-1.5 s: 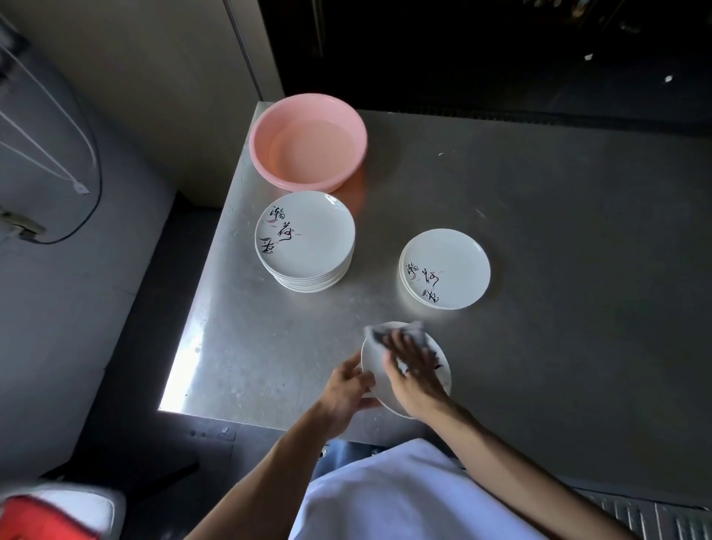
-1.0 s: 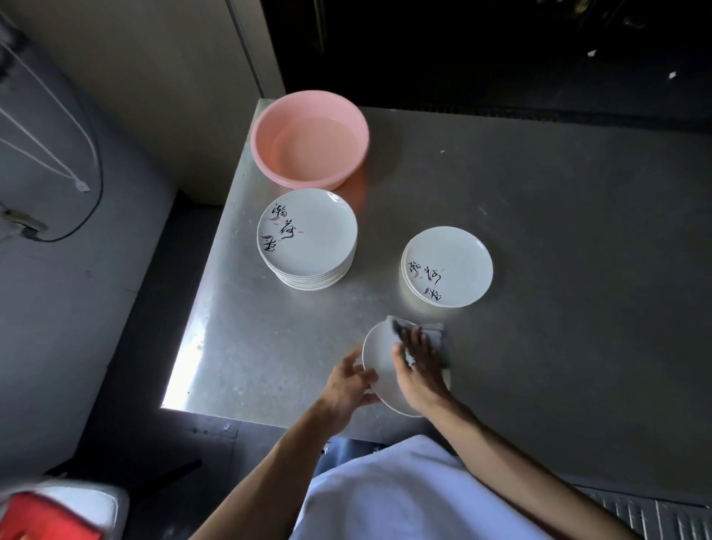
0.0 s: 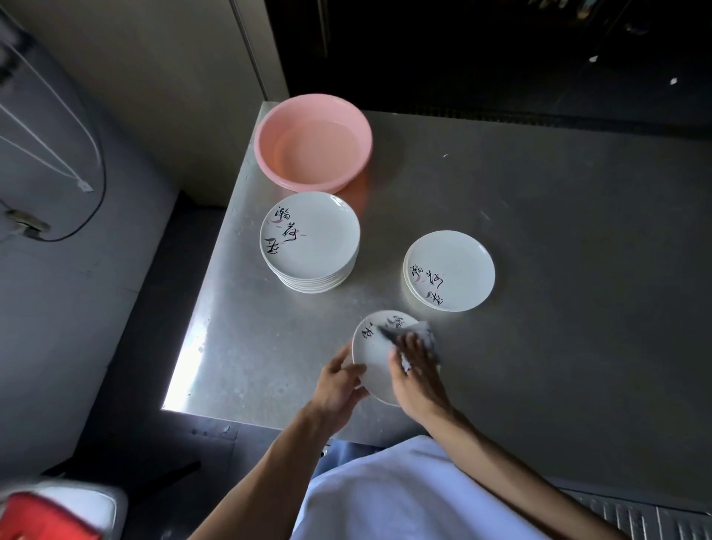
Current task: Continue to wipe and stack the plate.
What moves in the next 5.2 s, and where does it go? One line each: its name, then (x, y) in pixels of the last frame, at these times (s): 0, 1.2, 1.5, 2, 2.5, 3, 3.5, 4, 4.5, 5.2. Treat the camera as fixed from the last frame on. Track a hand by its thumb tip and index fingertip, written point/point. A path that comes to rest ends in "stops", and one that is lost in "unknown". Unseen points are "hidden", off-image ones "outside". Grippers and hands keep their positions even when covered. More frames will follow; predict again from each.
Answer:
white plate with black calligraphy: (392, 357) (404, 332) (400, 345) (403, 359) (404, 355) (403, 354) (400, 354) (403, 374) (401, 372) (396, 380)
gray wiping cloth: (412, 342) (447, 331) (458, 336) (409, 336) (391, 337) (381, 328) (433, 330) (408, 337) (387, 343) (383, 352)
left hand: (364, 375)/(374, 348) (408, 355)/(393, 334) (352, 338)/(369, 348) (367, 352)/(376, 356) (367, 351)/(383, 349) (374, 353)/(387, 348) (378, 361)/(382, 355) (381, 370)/(388, 356) stops
right hand: (392, 350)/(399, 336) (419, 319)/(424, 320) (428, 320)/(428, 322) (394, 335)/(382, 321) (385, 351)/(387, 324) (379, 342)/(360, 323) (428, 325)/(423, 313) (401, 341)/(405, 313) (380, 356)/(378, 327) (381, 364)/(379, 332)

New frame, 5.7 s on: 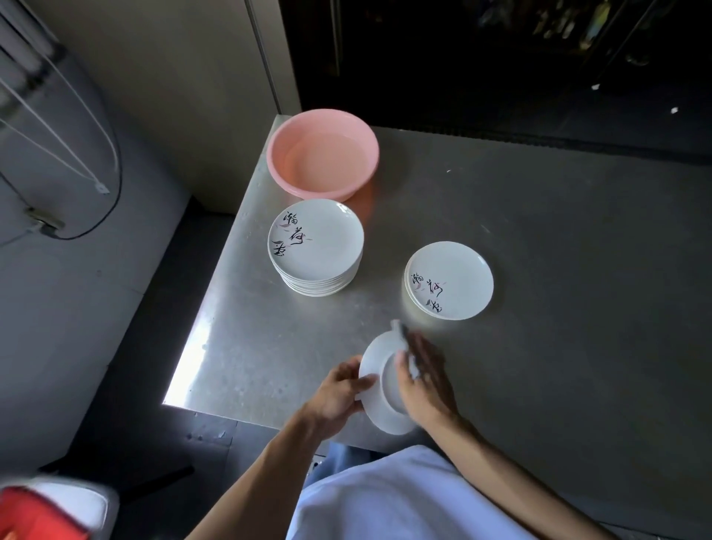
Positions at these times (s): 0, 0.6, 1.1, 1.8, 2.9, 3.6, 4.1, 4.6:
white plate with black calligraphy: (395, 381) (397, 382) (393, 380) (379, 353) (411, 325) (440, 278) (449, 278) (451, 279)
gray wiping cloth: (408, 346) (384, 356) (382, 355) (393, 354) (407, 332) (445, 353) (443, 340) (428, 320)
left hand: (379, 381)/(383, 366) (378, 380)/(383, 368) (372, 371)/(379, 364) (375, 352)/(380, 343) (371, 312)/(395, 326) (412, 270)/(415, 274) (413, 267)/(403, 259) (420, 252)/(403, 243)
right hand: (405, 348)/(408, 324) (377, 374)/(373, 344) (376, 369)/(377, 339) (369, 363)/(384, 333) (397, 344)/(388, 319) (455, 348)/(457, 365) (449, 328)/(450, 350) (432, 309)/(425, 307)

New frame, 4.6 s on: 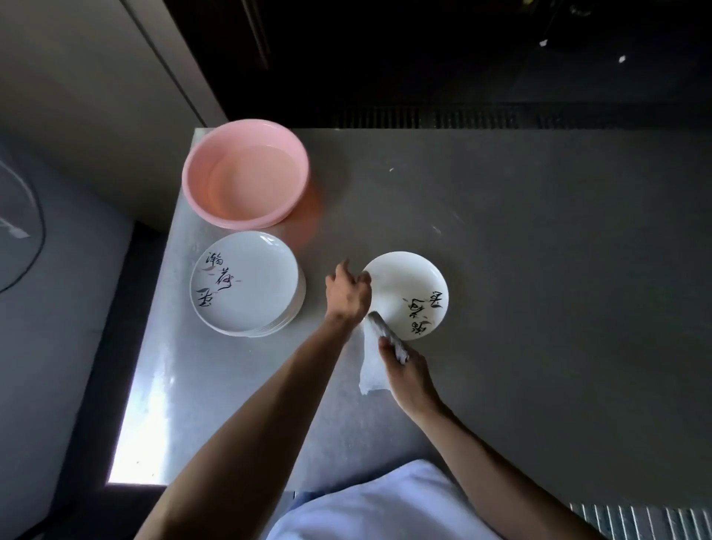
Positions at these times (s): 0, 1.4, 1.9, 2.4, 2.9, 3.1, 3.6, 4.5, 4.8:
white plate with black calligraphy: (244, 281) (285, 285) (364, 381) (359, 400) (361, 396) (367, 397) (360, 395) (354, 393) (357, 402)
gray wiping cloth: (379, 351) (336, 277) (363, 372) (372, 387) (382, 383) (328, 386) (375, 378) (356, 366) (377, 372)
left hand: (364, 275)/(347, 263) (222, 295)/(221, 273) (315, 375)/(326, 354) (312, 395)/(324, 375) (317, 401)/(324, 374) (328, 415)/(335, 387) (316, 411)/(321, 383) (327, 424)/(323, 404) (322, 424)/(321, 394)
right hand: (381, 340)/(376, 336) (336, 277)/(335, 274) (333, 395)/(334, 371) (333, 408)/(348, 376) (353, 387)/(364, 365) (316, 402)/(314, 373) (345, 391)/(353, 363) (334, 377)/(344, 351) (353, 385)/(370, 358)

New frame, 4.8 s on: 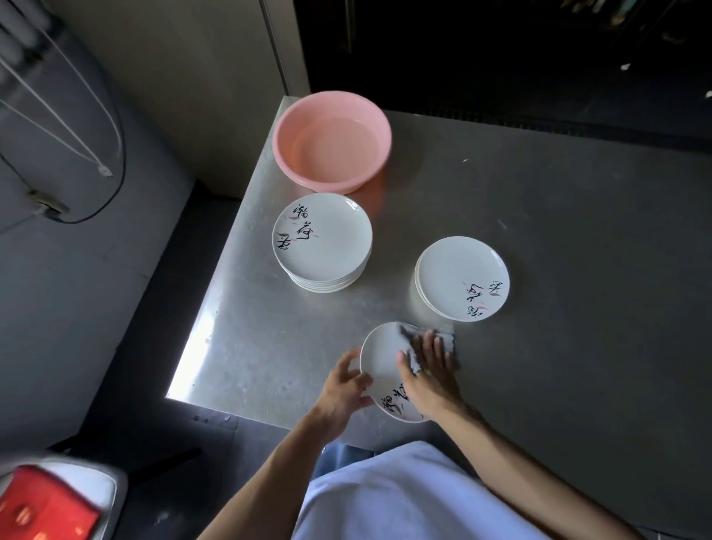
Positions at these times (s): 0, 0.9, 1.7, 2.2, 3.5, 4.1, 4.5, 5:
white plate with black calligraphy: (403, 372) (411, 380) (402, 370) (402, 376) (382, 373) (396, 353) (398, 370) (391, 368)
gray wiping cloth: (427, 346) (384, 354) (423, 350) (387, 350) (400, 360) (437, 335) (467, 326) (420, 359)
left hand: (372, 381)/(372, 355) (383, 389)/(391, 370) (374, 387)/(383, 355) (379, 394)/(386, 366) (356, 371)/(349, 360) (353, 331)/(366, 336) (364, 370)/(360, 368) (358, 362)/(364, 361)
right hand: (403, 353)/(420, 333) (375, 372)/(377, 345) (397, 357)/(409, 338) (373, 365)/(384, 339) (380, 372)/(393, 352) (419, 340)/(420, 340) (467, 328)/(457, 321) (407, 380)/(410, 358)

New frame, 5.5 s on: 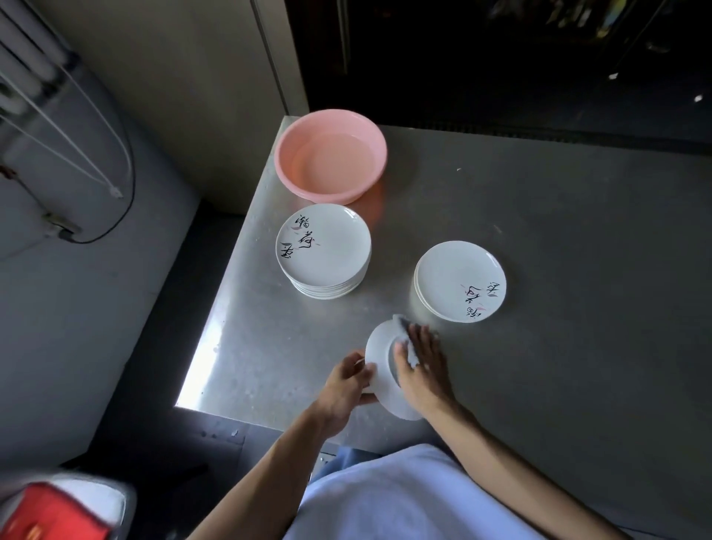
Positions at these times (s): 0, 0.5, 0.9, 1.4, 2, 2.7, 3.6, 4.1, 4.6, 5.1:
white plate with black calligraphy: (400, 369) (396, 370) (401, 375) (390, 378) (396, 377) (391, 370) (392, 380) (389, 366) (380, 359) (403, 357)
gray wiping cloth: (408, 338) (393, 341) (384, 343) (384, 343) (394, 338) (405, 339) (392, 345) (408, 340) (401, 359) (452, 328)
left hand: (373, 365)/(378, 359) (371, 371)/(381, 368) (379, 372)/(389, 365) (372, 369)/(381, 360) (375, 370)/(382, 350) (367, 374)/(373, 357) (374, 373)/(381, 367) (373, 373)/(377, 360) (369, 354)/(379, 352) (357, 338)/(371, 342)
right hand: (399, 341)/(410, 321) (388, 351)/(373, 331) (382, 359)/(368, 333) (383, 353)/(375, 329) (391, 343)/(377, 319) (400, 338)/(393, 313) (387, 353)/(387, 328) (392, 347)/(393, 324) (379, 377)/(382, 344) (430, 319)/(429, 325)

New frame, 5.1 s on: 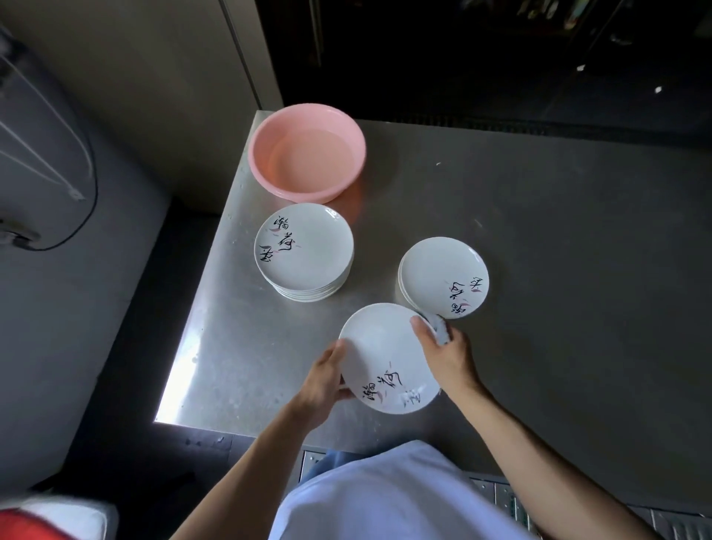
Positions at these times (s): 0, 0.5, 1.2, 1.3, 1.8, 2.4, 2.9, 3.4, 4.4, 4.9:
white plate with black calligraphy: (390, 359) (415, 326) (436, 269) (438, 269) (443, 271) stops
white plate with black calligraphy: (304, 246) (304, 246) (304, 246) (304, 246) (304, 246) (304, 246) (305, 249) (312, 246) (394, 376) (393, 365)
gray wiping cloth: (438, 327) (411, 318) (476, 318) (474, 318) (468, 316) (420, 308) (358, 241) (364, 262) (382, 358) (400, 346)
left hand: (343, 341)/(358, 344) (369, 310)/(390, 319) (399, 264)/(409, 263) (401, 264)/(410, 263) (401, 268)/(400, 269) (396, 267)/(398, 268) (257, 250)/(254, 232) (265, 231)/(270, 237) (352, 359)/(369, 353) (352, 353)/(367, 345)
right hand: (416, 319)/(416, 325) (390, 337)/(384, 317) (476, 318)/(465, 297) (476, 318)/(464, 299) (464, 315)/(455, 291) (419, 293)/(408, 285) (358, 223)/(350, 226) (364, 226)/(361, 241) (364, 375)/(366, 367) (371, 351)/(378, 341)

